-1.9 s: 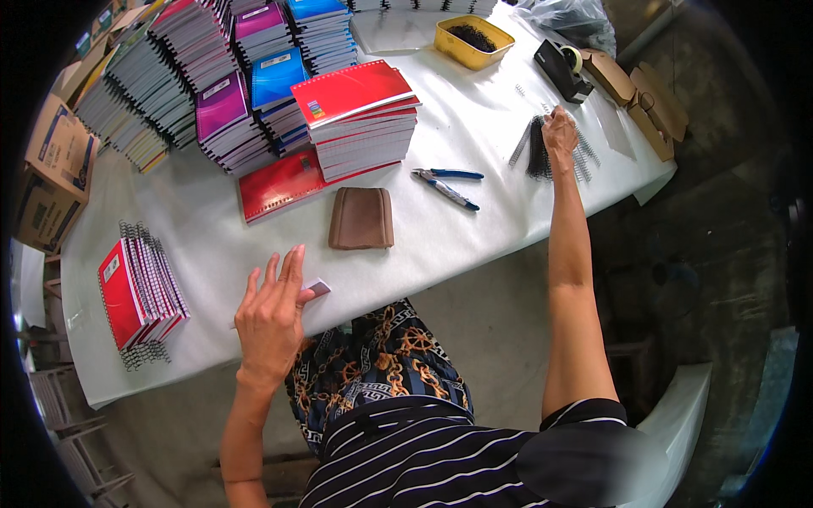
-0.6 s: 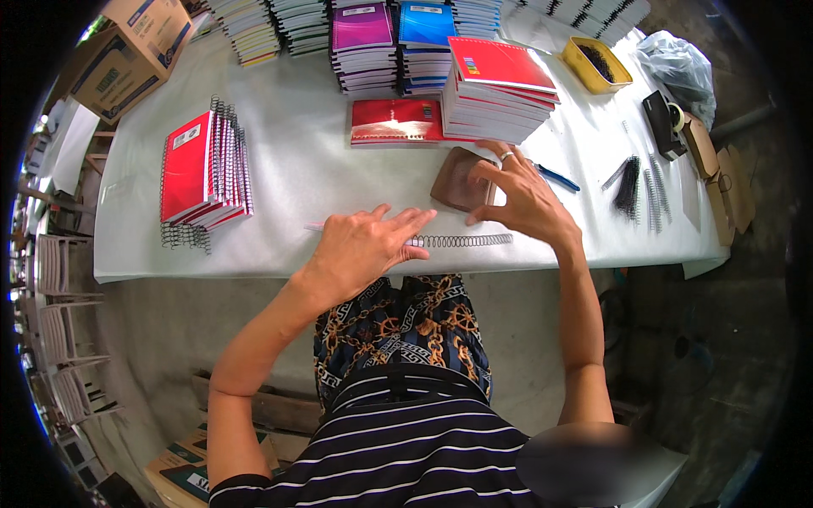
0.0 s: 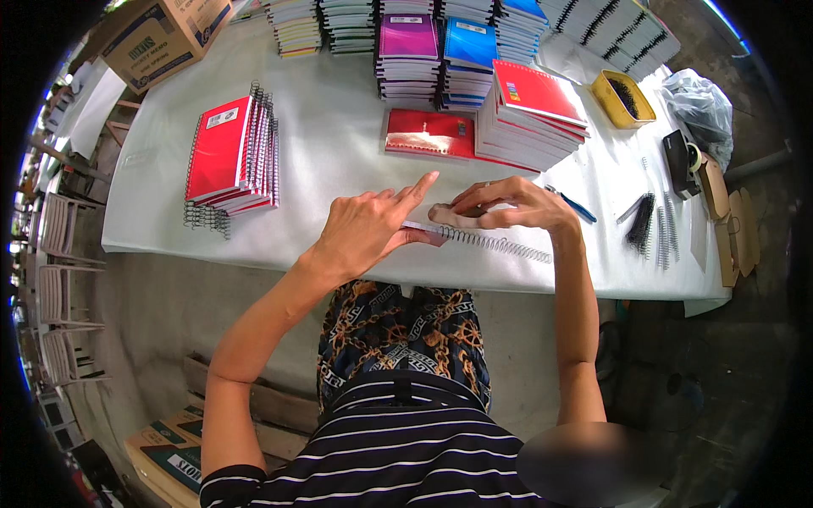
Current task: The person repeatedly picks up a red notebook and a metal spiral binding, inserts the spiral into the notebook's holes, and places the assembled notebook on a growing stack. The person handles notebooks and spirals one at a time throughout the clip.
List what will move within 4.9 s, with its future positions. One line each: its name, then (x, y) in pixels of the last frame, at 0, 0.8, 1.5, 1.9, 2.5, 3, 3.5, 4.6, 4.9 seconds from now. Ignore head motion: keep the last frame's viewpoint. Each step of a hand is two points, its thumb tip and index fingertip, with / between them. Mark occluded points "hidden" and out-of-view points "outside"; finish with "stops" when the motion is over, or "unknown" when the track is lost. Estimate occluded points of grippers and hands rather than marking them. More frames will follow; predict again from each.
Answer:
red notebook: (409, 232) (407, 222) (411, 217) (422, 218) (379, 180) (400, 203) (404, 201) (216, 137) (211, 144)
metal spiral coil: (493, 243) (476, 223) (456, 218) (438, 210) (385, 174) (424, 208) (424, 204) (242, 127) (236, 132)
brown leather pad: (467, 215) (464, 207) (441, 194) (437, 188) (485, 204) (485, 211) stops
blue-handled pliers: (574, 207) (574, 207) (574, 207) (574, 207) (574, 207) (518, 240) (439, 270) (574, 222) (574, 222)
left hand: (417, 242)/(433, 170) (410, 231)/(421, 161) (407, 216)/(390, 140) (404, 213)/(387, 141) (381, 203)/(376, 158) (418, 245)/(406, 195) (409, 236)/(409, 186) (255, 186)/(220, 116) (355, 241)/(306, 162)
right hand: (495, 228)/(463, 214) (483, 217)/(451, 205) (471, 198)/(446, 192) (463, 199)/(433, 188) (489, 234)/(493, 198) (505, 251)/(508, 223) (435, 271)/(430, 261) (441, 154)/(438, 144) (436, 150)/(438, 147)

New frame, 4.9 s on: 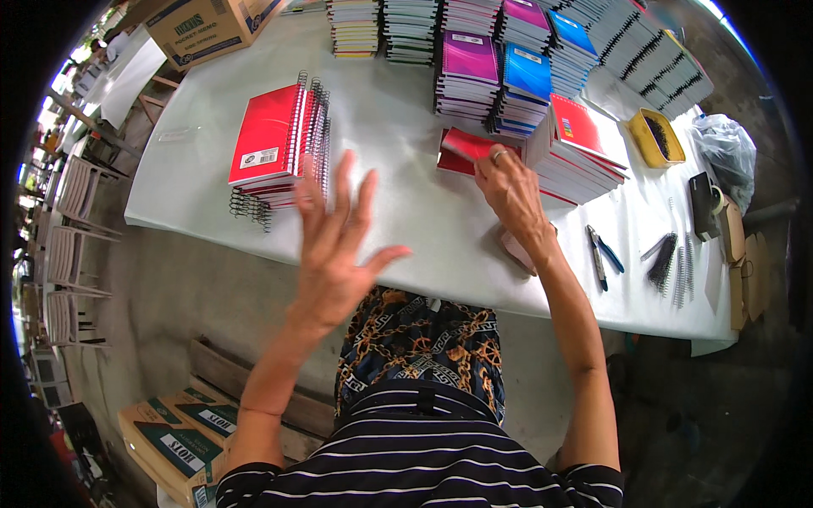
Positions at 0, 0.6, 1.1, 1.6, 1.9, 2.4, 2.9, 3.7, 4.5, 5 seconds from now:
red notebook: (480, 147) (461, 254) (461, 259) (449, 271) (458, 269) (455, 263) (447, 261) (456, 264) (448, 258) (447, 254)
metal spiral coil: hidden hidden hidden hidden (688, 240) (522, 264) (542, 274) (525, 279) (506, 269) (489, 255)
brown leather pad: (518, 248) (518, 248) (518, 248) (518, 248) (518, 248) (518, 248) (518, 248) (512, 255) (497, 241) (486, 228)
left hand: (408, 251)/(375, 168) (433, 245)/(453, 202) (468, 265)/(489, 210) (466, 278)/(478, 225) (466, 271)/(493, 231) (462, 262)/(500, 225) (476, 275)/(508, 229) (467, 269)/(503, 207) (442, 258)/(474, 190) (440, 252)/(424, 167)
right hand: (486, 172)/(489, 169) (473, 257)/(489, 231) (484, 273)/(501, 246) (668, 235)/(674, 240) (686, 233)/(690, 227) (505, 271)/(509, 257) (506, 270)/(510, 260) (531, 263)/(500, 242) (523, 255)/(486, 240) (498, 242)/(472, 230)

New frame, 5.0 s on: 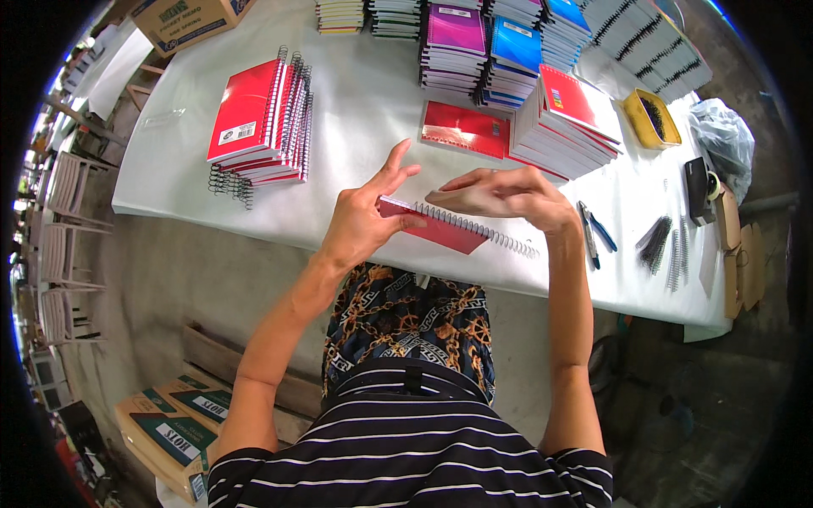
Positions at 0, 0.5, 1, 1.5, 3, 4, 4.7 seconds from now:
red notebook: (432, 227) (434, 231) (439, 226) (413, 223) (420, 189) (436, 199) (235, 50)
metal spiral coil: (476, 229) (458, 231) (456, 217) (416, 209) (432, 181) (455, 205) (245, 51)
brown leather pad: (473, 201) (451, 210) (490, 188) (447, 209) (490, 196) stops
blue-handled pliers: (594, 232) (594, 232) (594, 232) (594, 232) (594, 232) (458, 269) (589, 216)
left hand: (425, 226)/(408, 138) (420, 226)/(399, 145) (401, 220)/(418, 165) (386, 223)/(425, 176) (409, 210)/(415, 149) (434, 235)/(433, 191) (256, 94)/(226, 41)
right hand: (485, 214)/(458, 203) (473, 217)/(445, 203) (497, 204)/(493, 177) (450, 243)/(423, 223) (545, 198)/(551, 172) (446, 277)/(462, 245) (583, 219)/(591, 211)

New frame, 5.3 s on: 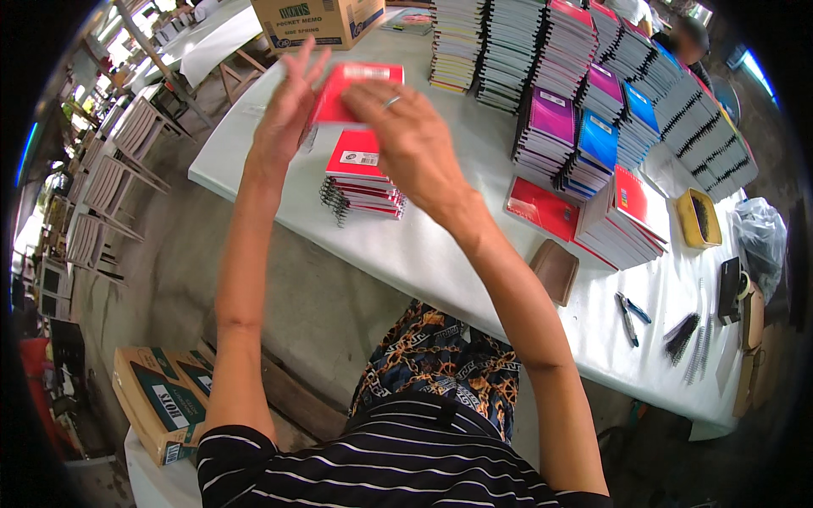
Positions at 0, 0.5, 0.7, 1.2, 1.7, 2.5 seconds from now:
red notebook: (353, 94) (369, 144) (361, 141) stops
red notebook: (544, 208) (544, 208) (544, 208) (537, 205) (538, 191) (515, 289)
metal spiral coil: (314, 108) (335, 154) (330, 144) stops
left hand: (313, 65)/(315, 44) (372, 107)/(356, 103) (335, 97)/(318, 84) (427, 214)/(415, 136) (527, 251)/(524, 198) (486, 276)/(493, 228)
right hand: (352, 130)/(350, 99) (398, 137)/(410, 133) (447, 176)/(460, 144) (525, 218)/(523, 210) (543, 198)/(549, 209) (500, 292)/(514, 281)

